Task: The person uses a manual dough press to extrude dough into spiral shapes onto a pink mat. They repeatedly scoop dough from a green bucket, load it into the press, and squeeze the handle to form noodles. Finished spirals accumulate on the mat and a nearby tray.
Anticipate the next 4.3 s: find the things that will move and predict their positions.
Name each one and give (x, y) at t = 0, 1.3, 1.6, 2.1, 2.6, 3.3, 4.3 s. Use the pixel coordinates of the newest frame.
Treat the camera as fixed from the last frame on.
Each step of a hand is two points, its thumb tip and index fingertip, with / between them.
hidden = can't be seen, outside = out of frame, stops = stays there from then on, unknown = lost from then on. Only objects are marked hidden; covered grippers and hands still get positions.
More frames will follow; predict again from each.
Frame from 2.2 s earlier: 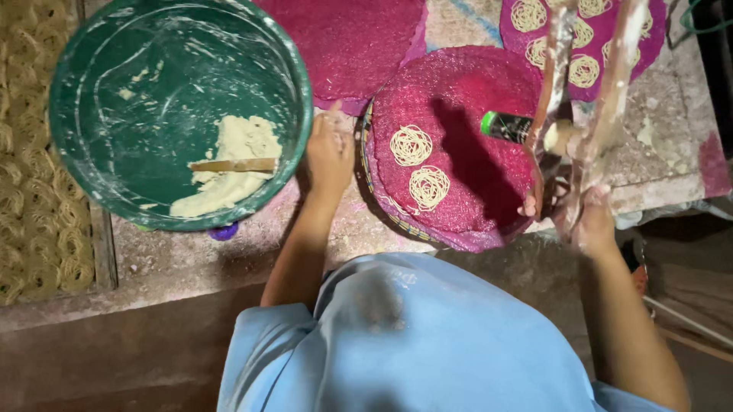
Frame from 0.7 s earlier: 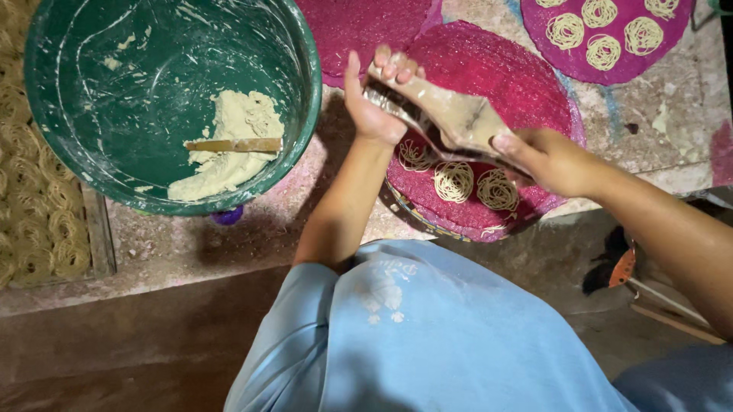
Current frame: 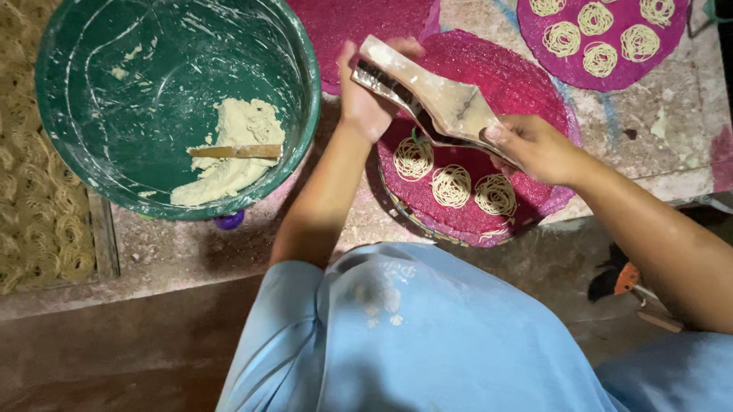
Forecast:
wooden dough press: (444, 112) (441, 68) (445, 80) (447, 54) (462, 61) (455, 39) (516, 12)
left hand: (364, 45)/(406, 55) (328, 2)/(360, 25) (333, 16)/(361, 38) (387, 50)/(404, 77) outside outside (421, 53)/(427, 14)
right hand: (489, 130)/(499, 158) (481, 75)/(495, 108) (484, 82)/(497, 116) (487, 69)/(488, 96) (502, 67)/(498, 107) (493, 42)/(494, 60) (537, 44)/(534, 67)

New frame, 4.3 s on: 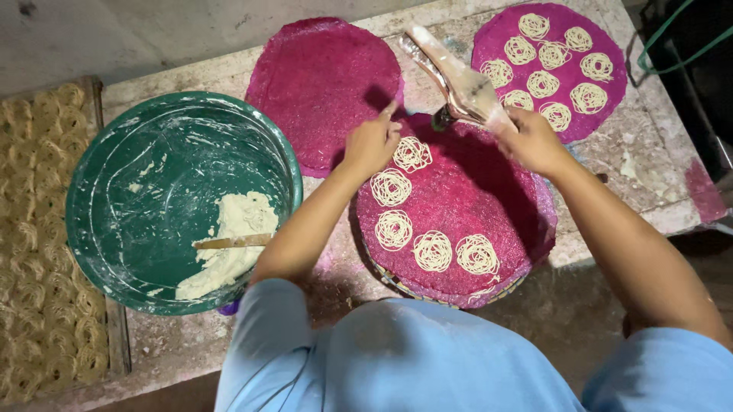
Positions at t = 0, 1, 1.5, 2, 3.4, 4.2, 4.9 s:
wooden dough press: (466, 94) (284, 302) (202, 249) (177, 261) (164, 239) (152, 250) (194, 218)
wooden spatula: (233, 241) (233, 241) (233, 241) (233, 241) (252, 213) (284, 232) (219, 222)
misshapen dough spiral: (412, 154) (412, 154) (410, 149) (413, 137) hidden hidden hidden
left hand: (394, 132)/(394, 101) (241, 311)/(287, 284) (228, 283)/(236, 276) (210, 288)/(220, 272) (188, 230)/(147, 212) (173, 238)/(127, 220) (208, 233)/(194, 199)
right hand: (489, 117)/(493, 133) (424, 213)/(435, 203) (416, 167)/(411, 147) (420, 132)/(423, 132) (281, 209)/(268, 199) (289, 248)/(291, 239) (238, 214)/(221, 217)

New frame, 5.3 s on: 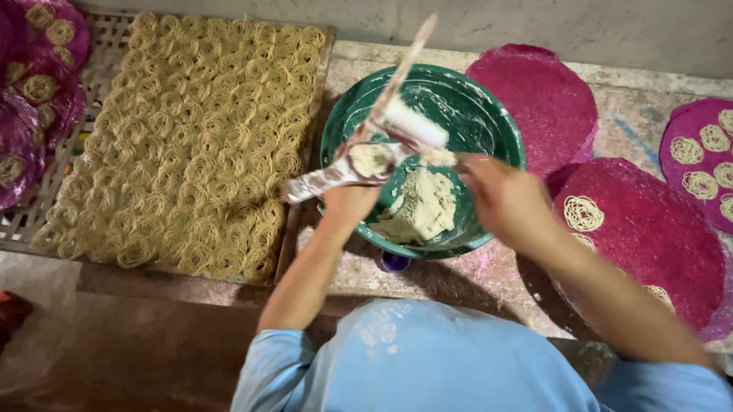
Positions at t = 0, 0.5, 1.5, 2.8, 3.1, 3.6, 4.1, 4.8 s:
wooden dough press: (371, 154) (395, 139) (553, 279) (702, 273) (659, 265) (646, 257) (611, 235) (616, 218)
wooden spatula: (444, 159) (434, 163) (412, 219) stops
pink mat on round woven tray: (639, 246) (639, 246) (639, 246) (590, 247) (591, 242) (641, 242) stops
left hand: (390, 163)/(375, 127) (399, 149)/(392, 115) (524, 279)/(534, 270) (518, 256)/(505, 233) (526, 276)/(493, 243) (574, 169)/(603, 169) (534, 163)/(547, 172) (540, 143)/(561, 151)
right hand: (465, 184)/(459, 161) (450, 190)/(448, 168) (627, 344)/(627, 321) (677, 342)/(661, 299) (689, 327)/(637, 311) (690, 278)/(646, 319) (649, 260)/(651, 302) (651, 244)/(645, 277)

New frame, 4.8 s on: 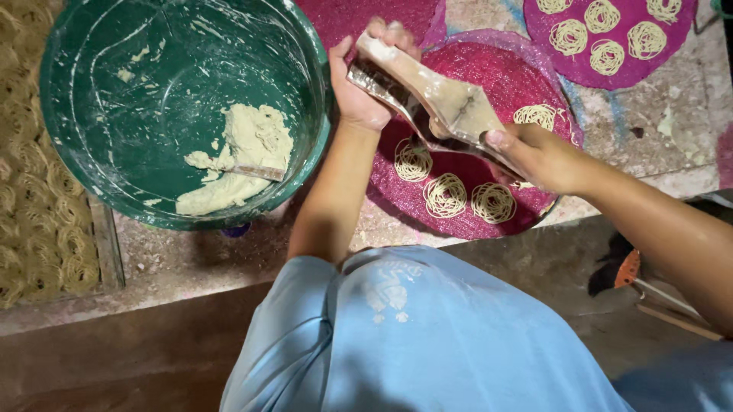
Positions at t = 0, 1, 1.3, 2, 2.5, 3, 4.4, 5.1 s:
wooden dough press: (452, 114) (515, 145) (504, 134) (520, 115) (516, 102) (483, 114) (477, 69) (524, 93)
left hand: (348, 38)/(373, 44) (418, 40)/(450, 71) (405, 37)/(431, 66) (420, 22)/(447, 47) (451, 110)/(457, 101) (373, 21)/(418, 34) (409, 47)/(442, 78) (456, 4)/(464, 29)
right hand: (491, 135)/(500, 169) (564, 161)/(543, 204) (543, 153)/(537, 189) (558, 132)/(555, 160) (552, 125)/(544, 150) (528, 122)/(524, 167) (513, 83)/(513, 110) (565, 101)/(561, 139)

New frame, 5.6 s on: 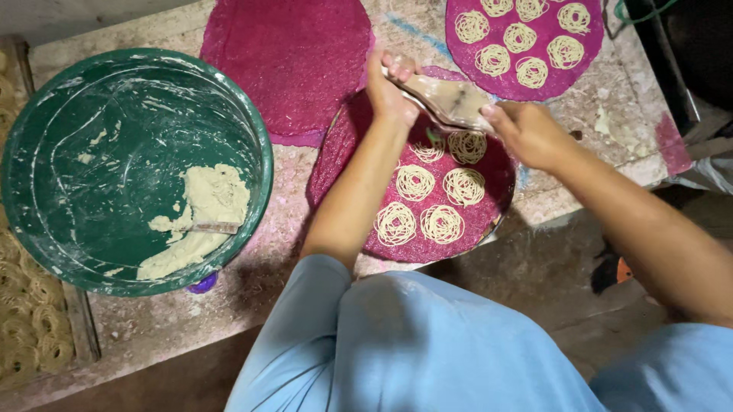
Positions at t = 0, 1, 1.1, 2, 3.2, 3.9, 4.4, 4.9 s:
wooden dough press: (455, 105) (478, 84) (484, 77) (237, 314) (80, 214) (98, 198) (154, 192) (61, 207)
wooden spatula: (211, 228) (211, 228) (211, 228) (211, 228) (202, 225) (181, 205) (143, 210) (145, 206)
left hand: (381, 46)/(384, 67) (420, 86)/(417, 86) (427, 109)/(411, 80) (195, 315)/(227, 302) (125, 209)/(9, 176) (131, 196)/(51, 161) (163, 200)/(103, 148) (97, 200)/(10, 171)
right hand: (486, 106)/(490, 122) (510, 101)/(507, 113) (514, 98)/(509, 117) (311, 321)/(326, 302) (270, 221)/(270, 197) (236, 201)/(228, 187) (214, 200)/(208, 187) (234, 182)/(221, 172)

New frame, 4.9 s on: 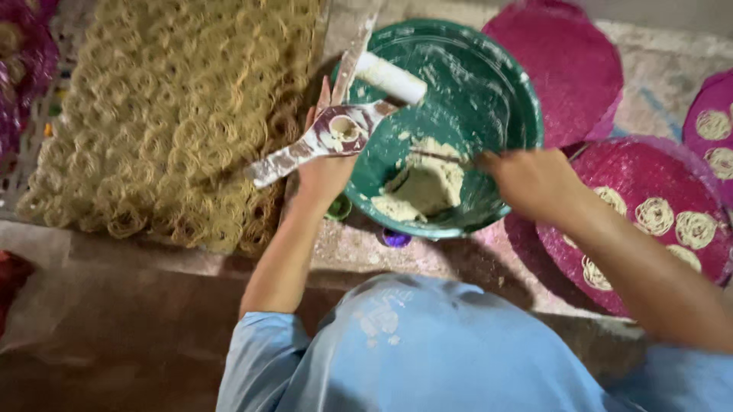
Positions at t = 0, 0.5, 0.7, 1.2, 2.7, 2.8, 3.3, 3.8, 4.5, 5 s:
wooden dough press: (344, 124) (375, 158) (376, 157) (355, 126) (411, 145) (407, 147) (377, 107) (354, 97) (378, 98) (393, 130)
wooden spatula: (449, 157) (453, 169) (442, 187) (450, 171) (433, 168) (435, 170) (426, 165) (482, 112) (440, 111) (454, 172)
left hand: (369, 131)/(333, 80) (391, 148)/(373, 117) (391, 151)/(375, 122) (369, 137)/(359, 82) (421, 170)/(430, 123) (405, 163)/(414, 115) (390, 125)/(379, 69) (360, 140)/(364, 127) (399, 140)/(402, 130) (406, 176)/(407, 158)
right hand: (499, 169)/(480, 154) (478, 178)/(459, 171) (465, 201)/(452, 195) (491, 186)/(475, 178) (471, 174)/(455, 149) (475, 177)/(451, 158) (448, 187)/(437, 178) (505, 142)/(499, 120) (445, 132)/(437, 112) (463, 165)/(457, 135)

